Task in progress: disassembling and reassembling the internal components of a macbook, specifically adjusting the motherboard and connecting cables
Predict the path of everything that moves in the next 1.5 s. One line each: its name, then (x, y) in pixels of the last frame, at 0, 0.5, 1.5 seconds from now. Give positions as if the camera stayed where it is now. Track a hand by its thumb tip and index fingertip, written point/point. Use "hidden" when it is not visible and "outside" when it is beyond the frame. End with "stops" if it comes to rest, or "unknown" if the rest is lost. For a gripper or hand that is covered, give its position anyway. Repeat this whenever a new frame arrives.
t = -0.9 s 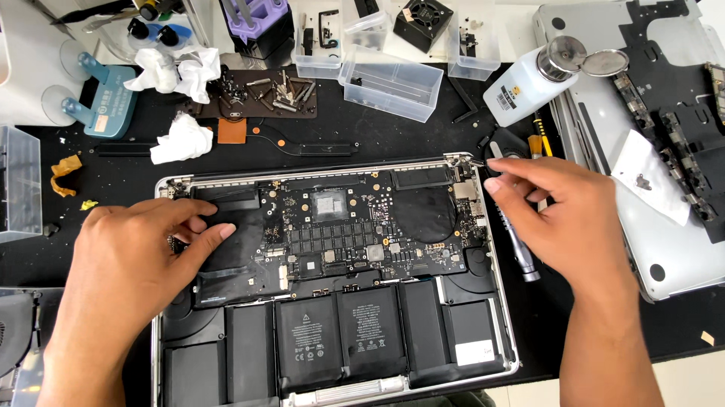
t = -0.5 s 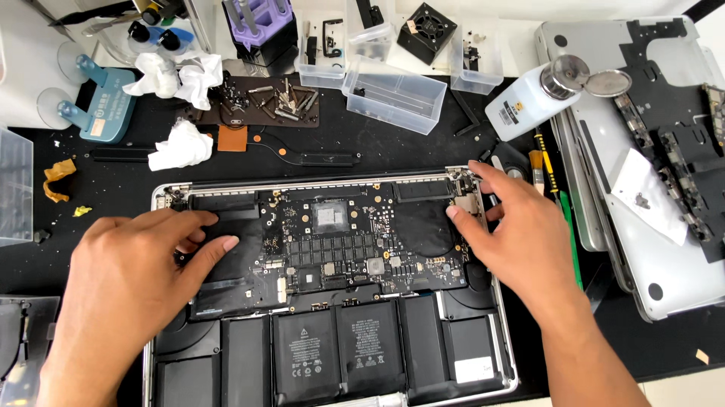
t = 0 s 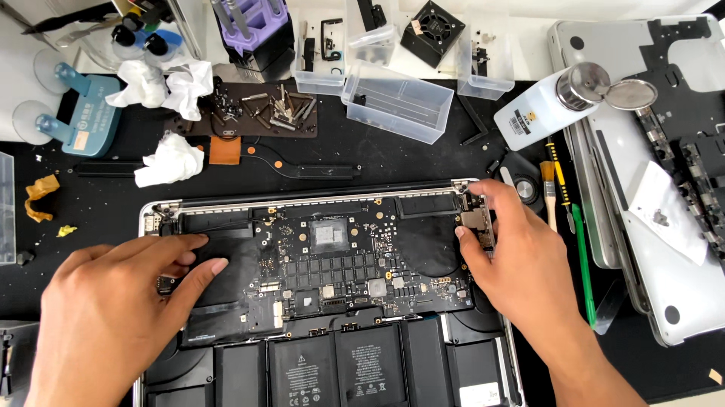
black rubber fan gasket: (427, 205) (427, 205) (419, 181)
left hand: (212, 264)/(192, 246) (210, 267)/(193, 251) (217, 267)/(177, 276)
right hand: (465, 233)/(476, 189) (466, 238)/(484, 200) (436, 185)/(441, 184)

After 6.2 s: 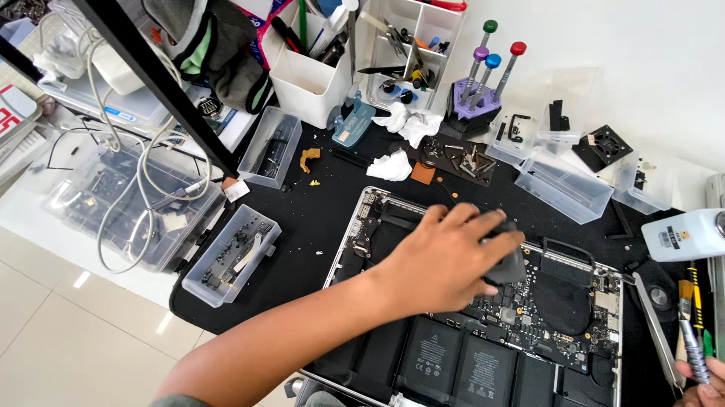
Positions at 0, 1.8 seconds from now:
silver precision screwdriver: (694, 356) (648, 349)
left hand: (489, 293)/(518, 237) (356, 228)/(353, 182)
right hand: (708, 390)/(708, 352) (654, 371)/(653, 342)

